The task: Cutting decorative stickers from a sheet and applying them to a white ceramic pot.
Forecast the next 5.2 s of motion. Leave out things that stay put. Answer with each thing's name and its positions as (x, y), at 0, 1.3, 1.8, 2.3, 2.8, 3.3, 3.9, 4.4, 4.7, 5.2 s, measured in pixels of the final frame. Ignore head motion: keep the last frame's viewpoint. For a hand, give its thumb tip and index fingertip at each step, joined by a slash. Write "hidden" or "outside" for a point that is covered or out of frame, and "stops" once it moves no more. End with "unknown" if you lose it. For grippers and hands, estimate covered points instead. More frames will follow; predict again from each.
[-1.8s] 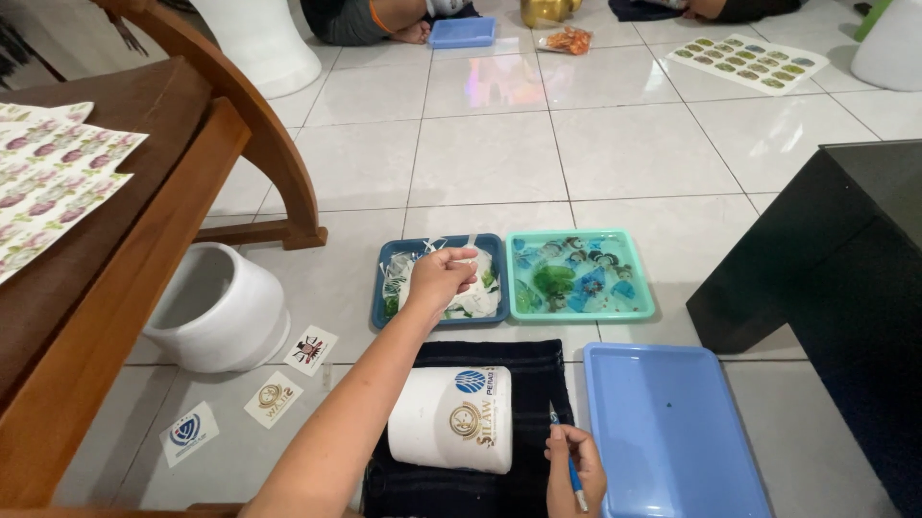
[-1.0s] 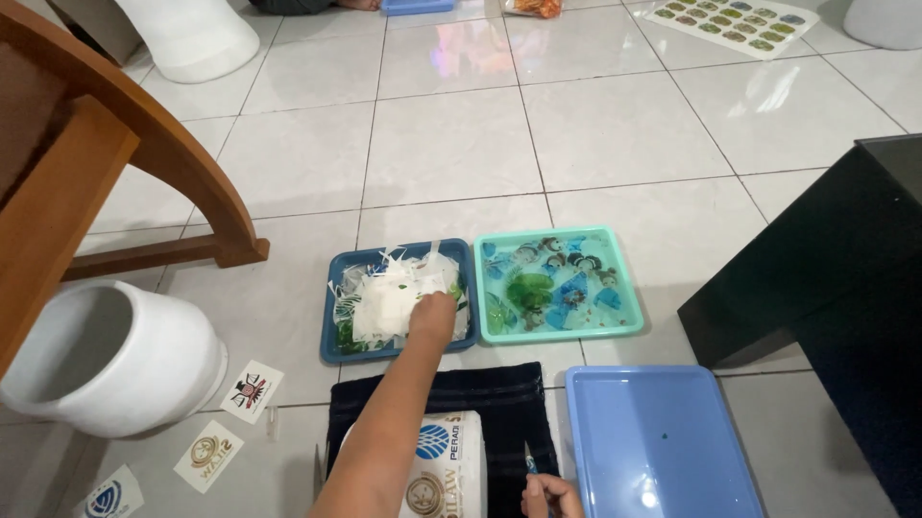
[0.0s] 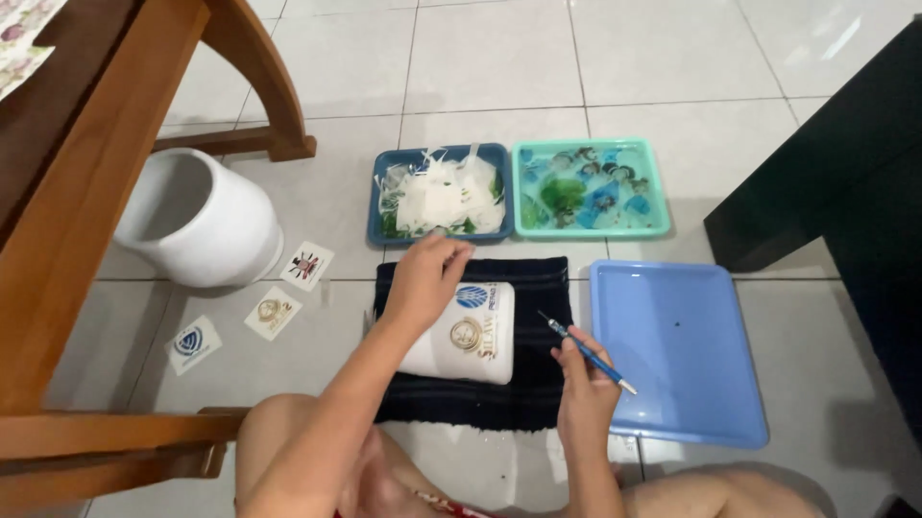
blue craft knife: (588, 354) (551, 357) (574, 355) (577, 352) (583, 355) (591, 356) (581, 359) (589, 359) (594, 358) (598, 350)
thin gold logo decal film: (473, 335) (473, 335) (481, 357) (444, 376) hidden hidden hidden hidden (478, 195) (478, 195)
left hand: (468, 257)/(475, 251) (475, 342)/(491, 324) (478, 348)/(480, 341) (428, 380)/(439, 374) (338, 339)/(347, 334) (380, 332)/(397, 319) (497, 169)/(475, 165) (513, 207)/(489, 196) (461, 185)/(476, 160) (459, 200)/(467, 200)
right hand: (570, 344)/(572, 334) (539, 348)/(539, 351) (565, 341)/(561, 346) (569, 344)/(567, 348) (578, 342)/(575, 346) (589, 344)/(585, 350) (582, 348)/(575, 352) unknown

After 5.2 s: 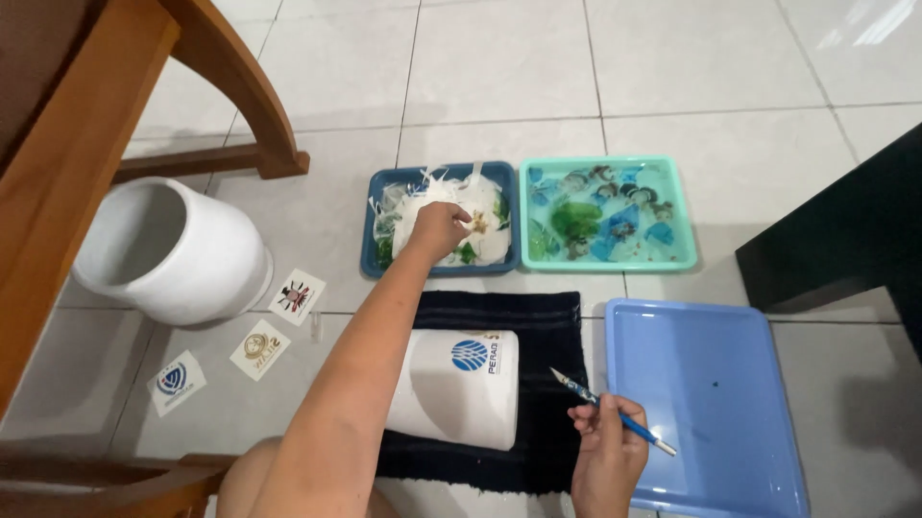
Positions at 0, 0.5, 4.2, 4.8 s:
blue craft knife: (614, 411) (612, 410) hidden (595, 402)
left hand: (460, 226)/(470, 225) (476, 220)/(485, 215) (443, 220)/(451, 206) (463, 203)/(468, 194)

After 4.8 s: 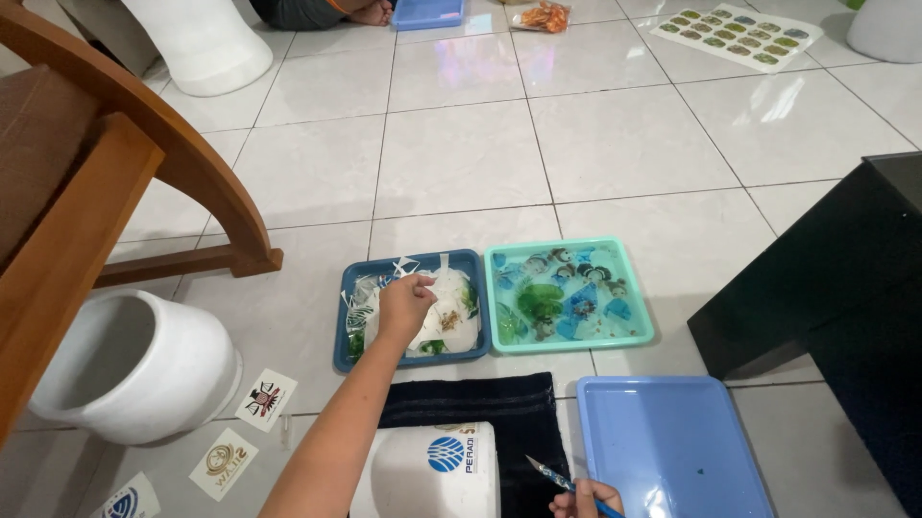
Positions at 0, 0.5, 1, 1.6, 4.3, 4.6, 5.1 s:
white ceramic pot with logo decals: (432, 473) (432, 473) (432, 473) (444, 481) (458, 459) (448, 440) (431, 454)
blue craft knife: (576, 491) (574, 494) (592, 499) outside outside stops
left hand: (431, 296)/(434, 286) (427, 336)/(447, 302) (429, 319)/(429, 328) outside/(423, 486) (354, 487)/(382, 468) (369, 480)/(387, 476) (355, 496)/(375, 473)
right hand: (583, 479)/(577, 485) (581, 485)/(574, 489) (589, 481)/(583, 483) (559, 511)/(553, 497) unknown

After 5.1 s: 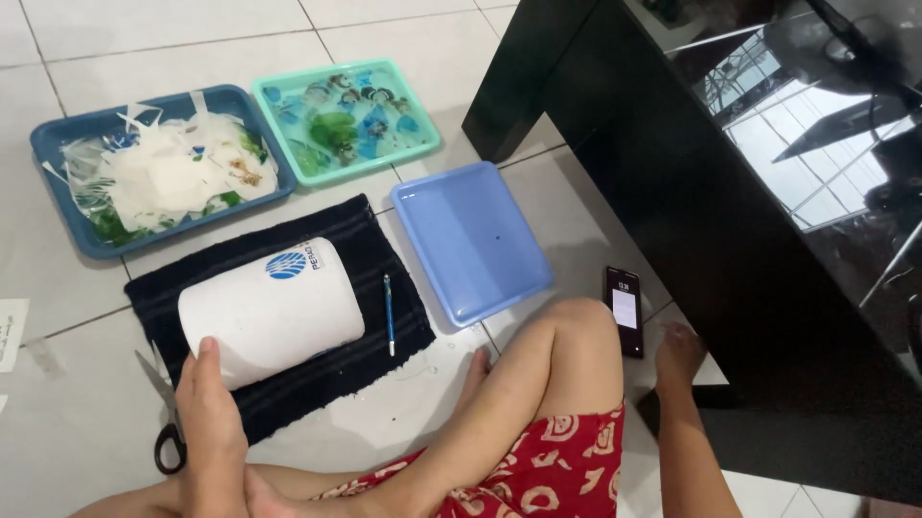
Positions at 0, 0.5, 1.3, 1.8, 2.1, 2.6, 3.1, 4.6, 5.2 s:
white ceramic pot with logo decals: (271, 312) (272, 315) (274, 315) (284, 309) (280, 310) (278, 312) (278, 313) (293, 310) (277, 271)
blue craft knife: (389, 314) (389, 314) (389, 314) (389, 314) (389, 314) (389, 314) (389, 314) (393, 307) (409, 270)
left hand: (204, 342)/(216, 327) (202, 342)/(220, 328) (202, 342)/(221, 327) (198, 343)/(224, 326) (191, 346)/(220, 327) (190, 346)/(218, 328) (191, 348)/(219, 328) (200, 348)/(212, 337) (276, 241)/(264, 253)
right hand: (673, 335)/(661, 325) (670, 319)/(672, 306) (649, 335)/(633, 324) (647, 324)/(645, 325) (646, 327)/(647, 326) (659, 337)/(641, 324) (650, 332)/(639, 325) (391, 318)/(387, 309) (411, 276)/(392, 272)

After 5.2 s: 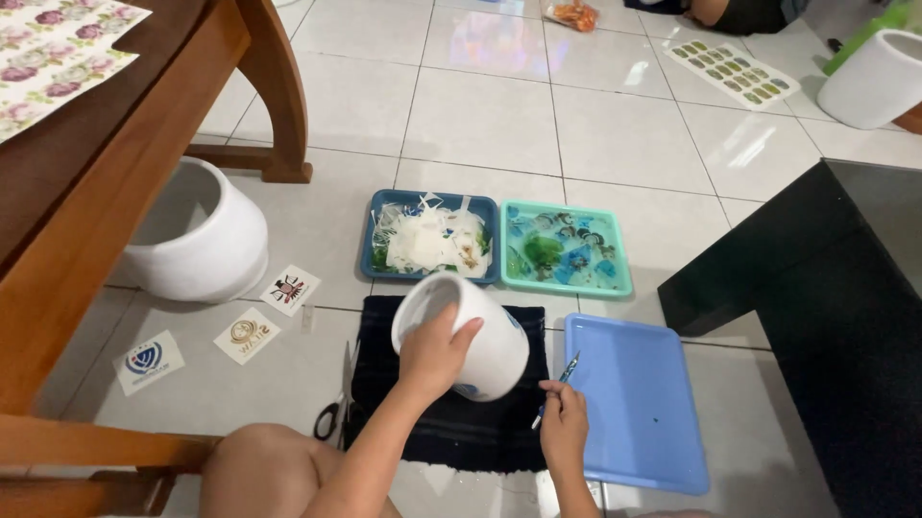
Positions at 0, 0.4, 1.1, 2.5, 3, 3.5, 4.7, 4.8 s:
blue craft knife: (556, 390) (556, 388) (499, 427) (392, 384) stops
black-handled scissors: (339, 399) (339, 399) (339, 399) (355, 389) (364, 392) (421, 396) (525, 351) (523, 354)
gold SILAW logo sticker on white paper: (246, 335) (246, 335) (246, 335) (246, 335) (265, 333) (301, 318) (461, 293) (459, 295)
left hand: (478, 318)/(464, 321) (502, 366)/(493, 348) (324, 338)/(331, 329) (272, 358)/(227, 332) (270, 359)/(237, 345) (293, 336)/(280, 324) (457, 302)/(459, 287) (454, 305)/(457, 287)
right hand: (556, 396)/(542, 383) (559, 394)/(542, 382) (504, 448)/(498, 454) (350, 411)/(365, 416) (375, 407)/(370, 406) (435, 417)/(419, 424) (528, 362)/(519, 356) (528, 365)/(518, 358)

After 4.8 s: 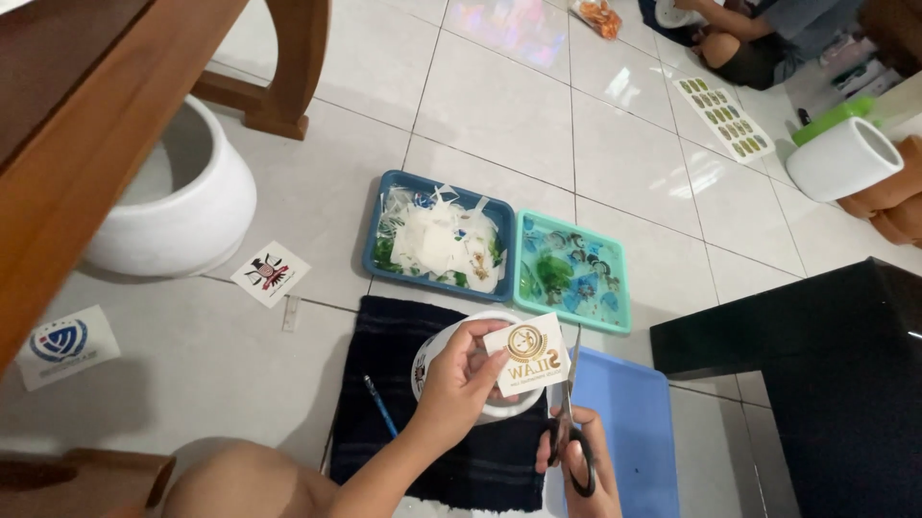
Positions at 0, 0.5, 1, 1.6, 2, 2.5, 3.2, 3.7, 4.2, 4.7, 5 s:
black-handled scissors: (566, 417) (565, 443) (565, 456) (556, 462) (530, 441) (525, 442) (548, 463) (551, 463) (557, 479) (552, 468) (551, 466)
gold SILAW logo sticker on white paper: (527, 355) (520, 385) (517, 405) (500, 410) (479, 377) (470, 367) (498, 419) (493, 410) (496, 429) (497, 419) (492, 413)
left hand: (508, 357)/(509, 333) (500, 373)/(502, 348) (502, 389)/(497, 362) (485, 379)/(490, 341) (486, 374)/(535, 362) (485, 363)/(510, 377) (516, 425)/(524, 425) (511, 423)/(515, 426) (512, 436)/(506, 439) (515, 420)/(506, 431) (508, 417)/(513, 419)
right hand: (573, 431)/(549, 413) (563, 459)/(553, 442) (563, 475)/(560, 450) (553, 485)/(563, 442) (517, 459)/(540, 425) (515, 463)/(539, 431) (547, 484)/(551, 432) (546, 484)/(561, 436) (555, 509)/(561, 435) (550, 494)/(554, 432) (548, 493)/(556, 434)

